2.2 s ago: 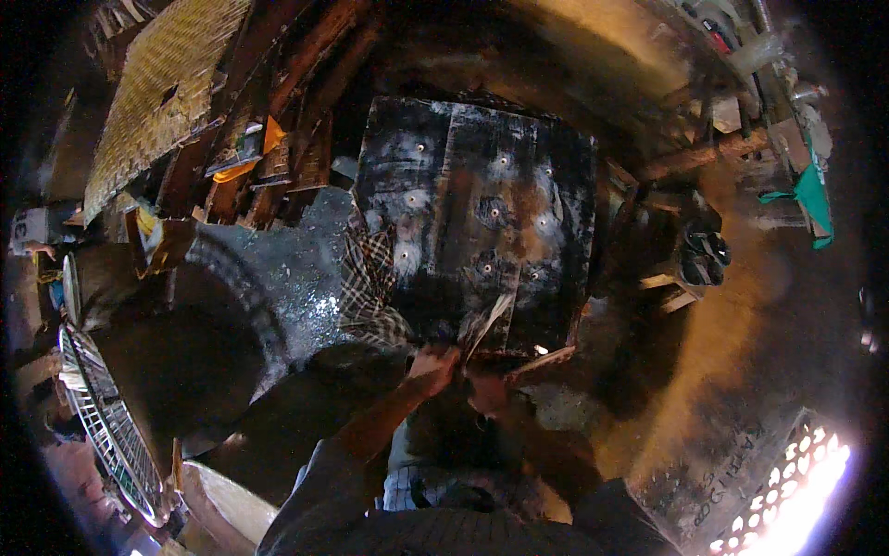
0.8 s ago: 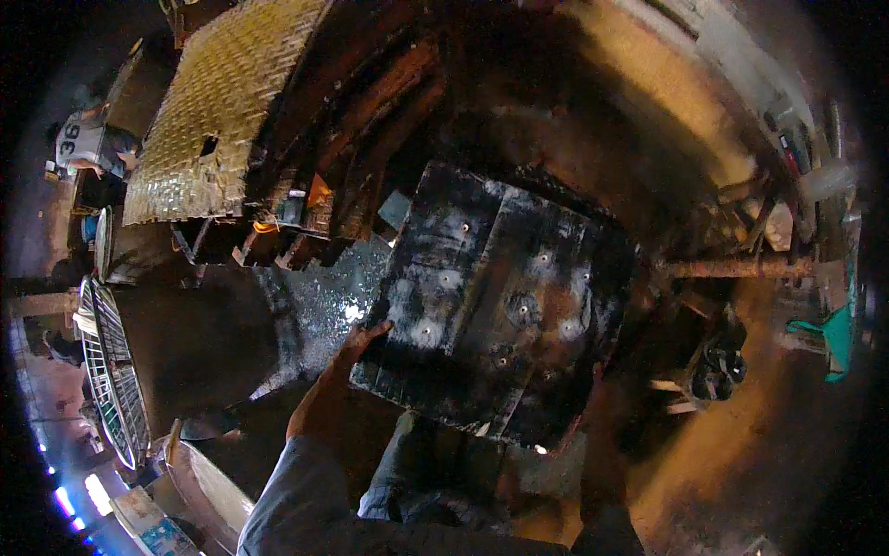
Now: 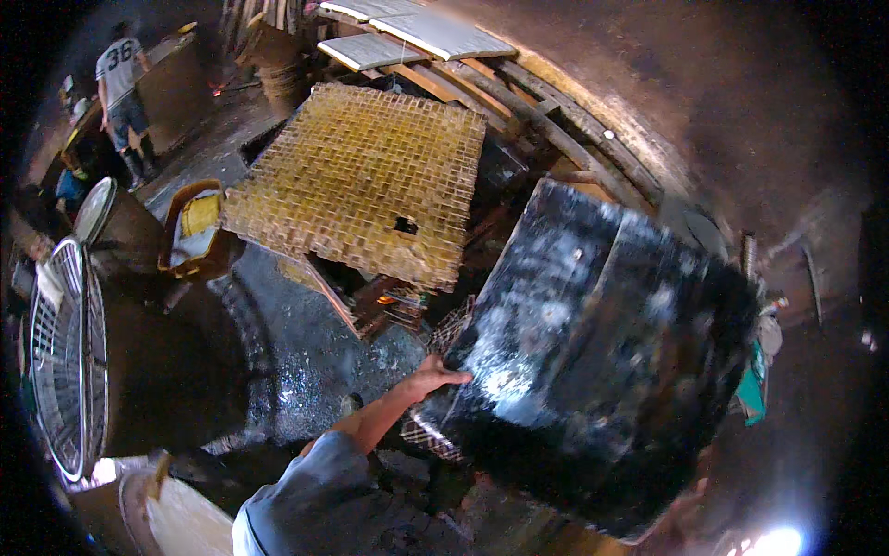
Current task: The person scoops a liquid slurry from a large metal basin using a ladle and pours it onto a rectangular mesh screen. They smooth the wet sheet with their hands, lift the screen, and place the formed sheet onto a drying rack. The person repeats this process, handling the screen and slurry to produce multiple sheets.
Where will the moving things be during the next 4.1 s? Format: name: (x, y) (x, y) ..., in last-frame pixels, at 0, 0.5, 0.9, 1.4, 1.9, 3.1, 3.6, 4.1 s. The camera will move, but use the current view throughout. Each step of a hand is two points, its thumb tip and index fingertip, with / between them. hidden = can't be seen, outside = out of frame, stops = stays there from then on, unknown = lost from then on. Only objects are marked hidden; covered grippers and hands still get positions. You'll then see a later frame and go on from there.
dark square wooden mold tray: (597, 354) (689, 213) (337, 139) (391, 154) (388, 145) (411, 159) stops
brown plaid cloth: (438, 389) (438, 389) (438, 389) (438, 389) (438, 389) (475, 393) (478, 396) (581, 434)
left hand: (468, 380)/(464, 367) (391, 268)/(422, 285) (223, 93)/(223, 89) (314, 220)/(272, 197) (333, 247)/(313, 220) (426, 403)/(426, 408) (401, 421)/(398, 419) (573, 524)/(562, 521)

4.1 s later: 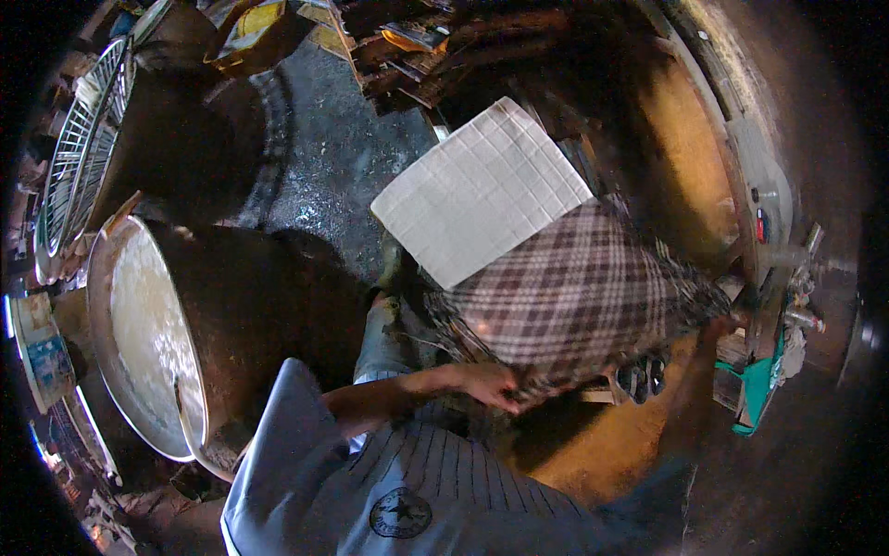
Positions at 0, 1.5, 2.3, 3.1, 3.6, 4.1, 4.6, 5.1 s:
white grid-patterned tofu slab on a board: (483, 197) (497, 231) (536, 237) (545, 241) (547, 261) stops
large metal ladle with wooden handle: (156, 211) (156, 211) (156, 211) (156, 211) (156, 211) (156, 211) (156, 211) (133, 225)
left hand: (518, 411)/(508, 403) (460, 169)/(445, 157) (468, 269)/(449, 264) (434, 234)/(425, 231) (468, 157)/(470, 158) (460, 263)/(463, 264) (396, 221)/(393, 211) (387, 379)/(392, 382)
right hand: (706, 296)/(704, 293) (546, 298)/(550, 298) (607, 238)/(612, 241) (626, 267)/(635, 269) (364, 432)/(363, 431) (222, 419)/(227, 429) (139, 281)/(149, 289) (111, 230)/(109, 236)

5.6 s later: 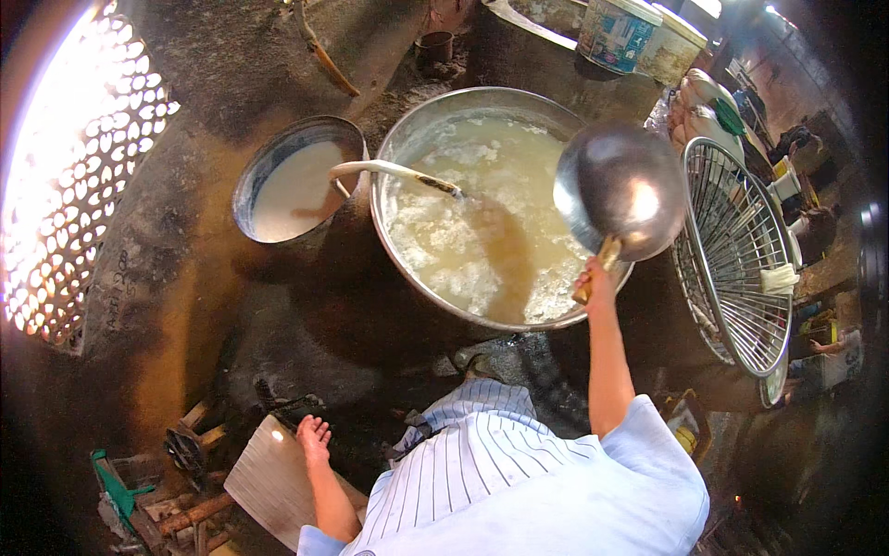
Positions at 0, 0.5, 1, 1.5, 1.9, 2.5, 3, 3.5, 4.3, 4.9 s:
large metal ladle with wooden handle: (621, 192) (533, 232) (428, 187) (313, 369) (296, 368) (277, 377) (346, 330) (385, 309) (373, 398) (373, 398)
left hand: (312, 417)/(312, 414) (364, 473)/(361, 472) (406, 517)/(402, 516) (300, 451)/(284, 458) (283, 417)/(269, 412) (274, 426)/(262, 424) (283, 430)/(262, 428) (338, 444)/(327, 454) (373, 537)/(373, 532) (363, 531)/(363, 523)
right hand: (594, 259)/(596, 264) (524, 276)/(531, 279) (480, 261)/(484, 266) (366, 402)/(365, 403) (338, 400)/(339, 397) (322, 395)/(321, 384) (389, 289)/(363, 271) (434, 247)/(403, 250) (305, 482)/(291, 491) (347, 518)/(337, 531)

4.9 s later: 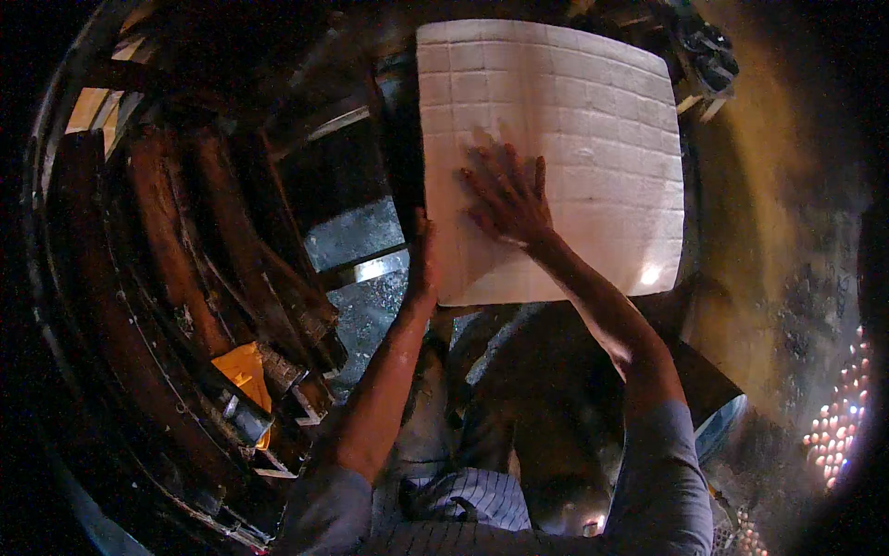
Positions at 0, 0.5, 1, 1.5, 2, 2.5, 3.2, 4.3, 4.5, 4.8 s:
left hand: (430, 223)/(436, 208) (410, 250)/(436, 240) (413, 241)/(425, 235) (420, 208)/(421, 200) (421, 203)/(425, 201) (388, 222)/(385, 215) (384, 218)/(374, 227) (451, 146)/(428, 140) (467, 148)/(439, 138) (454, 173)/(421, 158)
right hand: (473, 215)/(468, 175) (451, 272)/(441, 239) (564, 228)/(579, 195) (573, 238)/(592, 206) (566, 198)/(577, 156) (598, 115)/(605, 86) (619, 84)/(628, 61) (658, 176)/(661, 165) (652, 170)/(656, 160) (656, 170)/(662, 154)

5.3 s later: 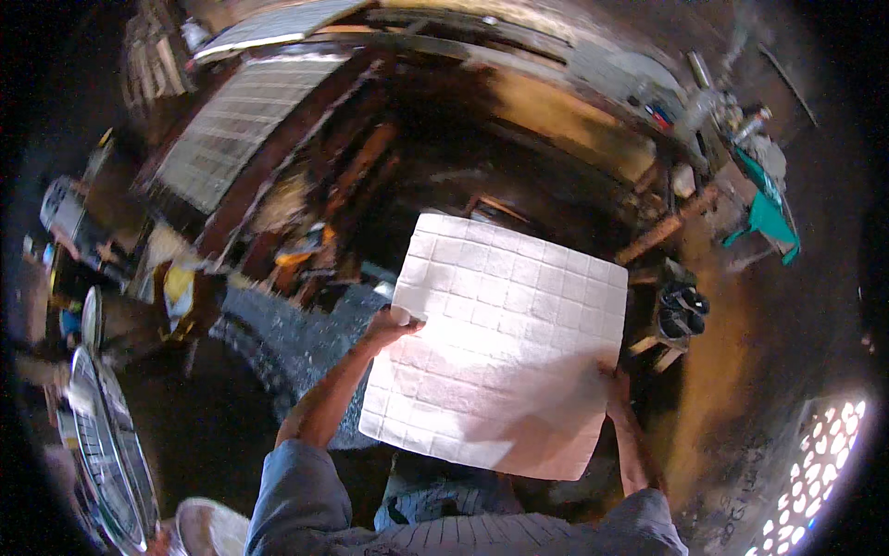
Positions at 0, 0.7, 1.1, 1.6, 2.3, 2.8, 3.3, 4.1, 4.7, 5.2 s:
white grid-patterned tofu slab on a board: (497, 345) (433, 340) (371, 329) (360, 311) (386, 305) (369, 349) (325, 379) outside outside (185, 543)
left hand: (430, 322)/(422, 316) (341, 391)/(337, 420) (305, 422)/(301, 442) (314, 441)/(333, 465) (299, 402)/(296, 425) (283, 395)/(284, 405) (270, 460)/(277, 459) outside outside outside
right hand: (604, 360)/(607, 355) (528, 259)/(523, 263) (409, 218)/(408, 217) (372, 196)/(357, 195) (446, 193)/(439, 185) (450, 226)/(440, 218) (392, 248)/(383, 243) (291, 534)/(279, 515) (183, 544)/(183, 533) (134, 515)/(133, 504)

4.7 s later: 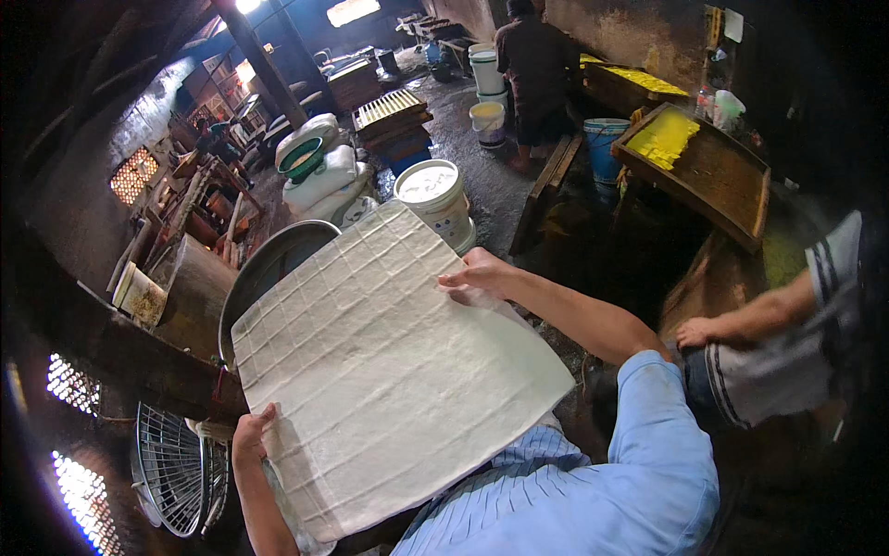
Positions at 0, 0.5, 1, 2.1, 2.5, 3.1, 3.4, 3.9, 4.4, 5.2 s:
white grid-patterned tofu slab on a board: (389, 368) (403, 269) (392, 233) (396, 236) (382, 253) (373, 261) (371, 265) (371, 266) (381, 262) (383, 264)
left hand: (262, 406)/(263, 419) (296, 320)/(290, 335) (299, 283)/(292, 306) (311, 289)/(304, 295) (304, 273)/(303, 273) (317, 265)/(316, 268) (320, 267)/(321, 269) (319, 271)/(315, 278) (327, 272)/(325, 278) (340, 272)/(338, 281)
right hand: (430, 288)/(441, 289) (431, 195)/(444, 199) (421, 168)/(429, 175) (426, 190)/(438, 195) (423, 208)/(433, 212) (423, 223)/(433, 225) (418, 228)/(431, 228) (413, 222)/(424, 223) (421, 212)/(434, 213) (431, 219)/(438, 221)

